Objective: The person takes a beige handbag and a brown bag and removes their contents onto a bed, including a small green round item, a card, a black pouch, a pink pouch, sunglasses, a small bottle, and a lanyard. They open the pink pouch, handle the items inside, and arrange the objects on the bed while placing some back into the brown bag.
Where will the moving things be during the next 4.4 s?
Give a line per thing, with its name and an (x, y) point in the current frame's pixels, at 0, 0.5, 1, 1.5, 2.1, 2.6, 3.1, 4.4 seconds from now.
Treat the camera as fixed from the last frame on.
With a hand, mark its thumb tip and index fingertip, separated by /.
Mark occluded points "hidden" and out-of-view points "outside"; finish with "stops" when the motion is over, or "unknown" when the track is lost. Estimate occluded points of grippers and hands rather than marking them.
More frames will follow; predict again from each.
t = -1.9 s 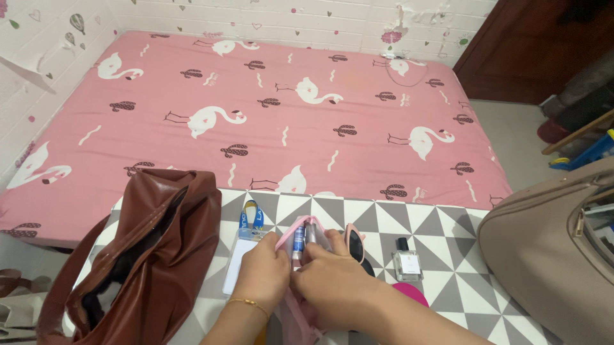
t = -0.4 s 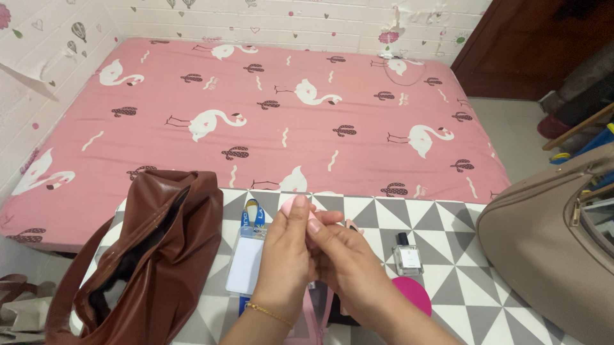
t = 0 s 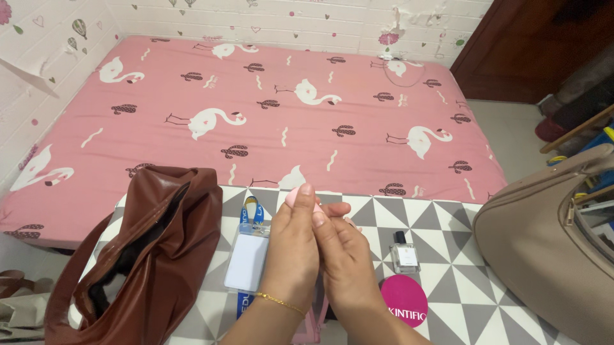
small pink cosmetic tube: (309, 209) (311, 219) (316, 227) (307, 213) (312, 212) (328, 266) (311, 287) (311, 287)
translucent pink zip pouch with cartoon patch: (313, 314) (313, 314) (313, 314) (313, 314) (313, 314) (310, 259) (308, 261) (314, 269)
left hand: (303, 186)/(325, 207) (283, 180)/(316, 191) (262, 179)/(298, 188) (299, 188)/(316, 196) (302, 195)/(327, 214) (307, 263)/(279, 229) (309, 219)/(299, 203) (250, 173)/(286, 158)
right hand: (324, 220)/(302, 231) (326, 225)/(306, 240) (325, 233)/(302, 229) (318, 230)/(298, 230) (316, 220)/(307, 231) (327, 278)/(340, 274) (329, 233)/(324, 230) (388, 163)/(340, 155)

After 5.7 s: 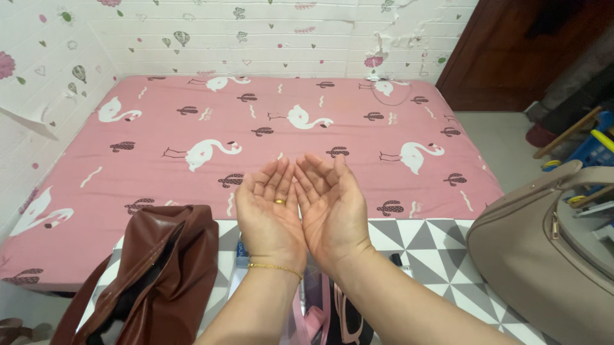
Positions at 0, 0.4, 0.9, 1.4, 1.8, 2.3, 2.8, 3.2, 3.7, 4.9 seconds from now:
ID card holder with blue lanyard: (240, 273) (240, 273) (240, 273) (240, 273) (240, 273) (240, 273) (240, 273) (260, 278) (259, 292) (284, 269)
left hand: (244, 177)/(274, 164) (243, 172)/(272, 159) (241, 173)/(274, 155) (251, 173)/(284, 156) (250, 180)/(283, 164) (251, 181)/(285, 164) (254, 195)/(275, 181) (273, 280)/(251, 258) (265, 272)/(251, 270) (292, 209)/(280, 214)
right hand: (345, 158)/(309, 158) (342, 156)/(308, 154) (361, 155)/(318, 152) (374, 157)/(331, 153) (369, 163)/(326, 160) (371, 164)/(327, 161) (324, 176)/(298, 177) (305, 194)/(284, 195) (304, 212)/(293, 212) (300, 212)/(278, 211)

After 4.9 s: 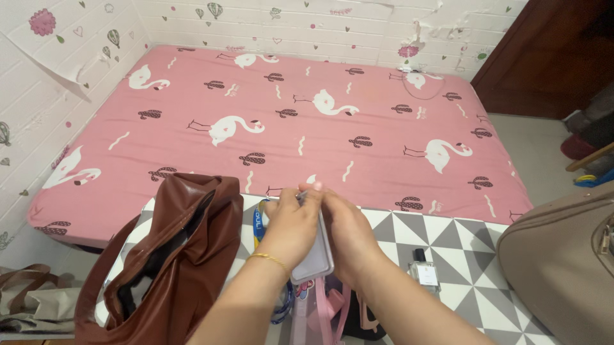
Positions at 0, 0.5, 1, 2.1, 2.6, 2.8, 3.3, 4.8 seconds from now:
ID card holder with blue lanyard: (314, 244) (319, 229) (319, 202) (343, 164) (309, 190) (286, 203) (240, 202) hidden
brown leather bag: (173, 259) (173, 259) (173, 259) (173, 259) (173, 259) (173, 259) (176, 262) (186, 248)
left hand: (317, 190)/(302, 194) (309, 194)/(306, 178) (306, 193)/(315, 167) (314, 182)/(340, 199) (289, 170)/(306, 168) (274, 168)/(290, 161) (183, 232)/(153, 210) (138, 174)/(147, 164)
right hand: (325, 194)/(302, 190) (330, 196)/(324, 183) (387, 165)/(359, 161) (356, 139)/(330, 145) (324, 158)/(313, 144) (273, 219)/(276, 166) (248, 169)/(226, 187) (201, 197)/(207, 171)

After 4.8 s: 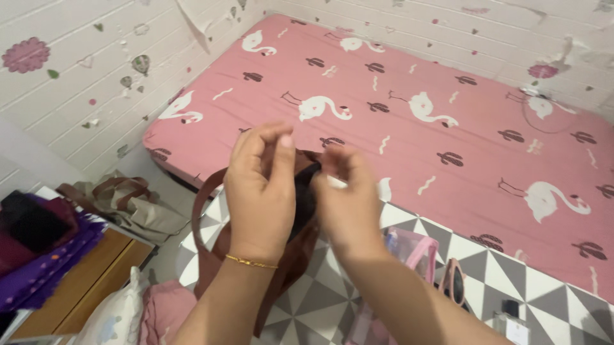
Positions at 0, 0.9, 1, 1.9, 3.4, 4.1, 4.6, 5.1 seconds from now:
translucent pink zip pouch with cartoon patch: (401, 268) (401, 268) (401, 268) (401, 268) (401, 268) (415, 293) (399, 288) (400, 270)
left hand: (285, 138)/(290, 131) (460, 147)/(507, 138) (478, 151)/(531, 145) (415, 154)/(460, 143) (456, 203)/(466, 208) (398, 299)/(374, 247) (365, 276)/(373, 258) (361, 232)/(387, 239)
right hand: (320, 174)/(328, 150) outside/(584, 172) outside/(609, 180) (606, 190)/(533, 157) outside (447, 295)/(457, 288) (407, 291)/(431, 292) (414, 302)/(403, 273)

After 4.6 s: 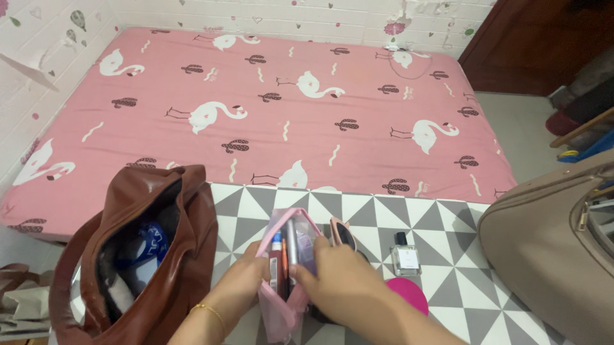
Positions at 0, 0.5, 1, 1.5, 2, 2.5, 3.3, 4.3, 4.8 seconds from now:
small pink cosmetic tube: hidden hidden hidden (280, 310) (276, 301) (292, 294) (287, 270) (282, 242) (281, 269)
translucent pink zip pouch with cartoon patch: (288, 271) (271, 258) (282, 269) (283, 266) (272, 261) (281, 260) (283, 236) (282, 226) (284, 250)
left hand: (266, 272)/(276, 250) (234, 234)/(269, 229) (287, 252)/(293, 250) (290, 269)/(303, 263) (257, 245)/(298, 248) (256, 241)/(298, 241) (291, 241)/(299, 224) (294, 256)/(300, 222) (285, 293)/(303, 246)
right hand: (296, 271)/(322, 260) (306, 278)/(289, 256) (290, 193)/(292, 171) (316, 183)/(308, 178) (292, 258)/(302, 210) (285, 246)/(291, 251) (306, 266)/(313, 237) (319, 231)/(317, 224) (337, 165)/(336, 161)

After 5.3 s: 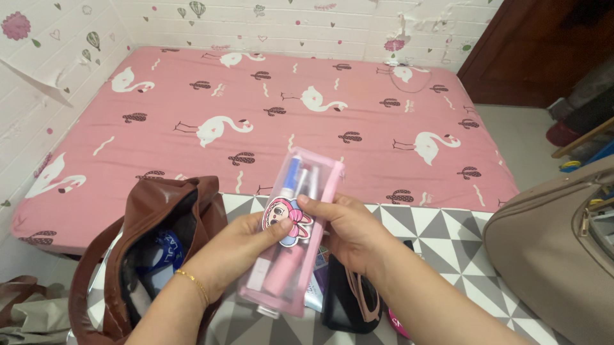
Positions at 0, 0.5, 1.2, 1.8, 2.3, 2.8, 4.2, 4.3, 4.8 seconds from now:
small pink cosmetic tube: (284, 269) (288, 271) (272, 291) hidden hidden hidden hidden hidden hidden
translucent pink zip pouch with cartoon patch: (293, 232) (295, 236) (251, 258) (192, 247) (179, 247) (169, 228) (173, 258) stops
brown leather bag: (161, 259) (161, 259) (156, 277) (138, 284) (126, 282) (139, 276) (163, 264) stops
small purple and blue Dzikir booklet: (316, 286) (316, 286) (316, 286) (316, 286) (316, 286) (316, 286) (287, 232) (298, 235) (312, 233)
left hand: (290, 224)/(299, 232) (276, 210)/(295, 223) (143, 277)/(145, 247) (122, 271)/(117, 231) (126, 278)/(133, 263) (142, 262)/(140, 243) (277, 244)/(268, 232) (291, 239)/(280, 220) (311, 273)/(283, 215)
right hand: (302, 197)/(296, 199) (302, 206)/(295, 208) (245, 249)/(234, 237) (182, 228)/(190, 212) (170, 232)/(171, 224) (159, 280)/(157, 275) (316, 260)/(346, 204) (315, 232)/(334, 202) (343, 213)/(328, 225)

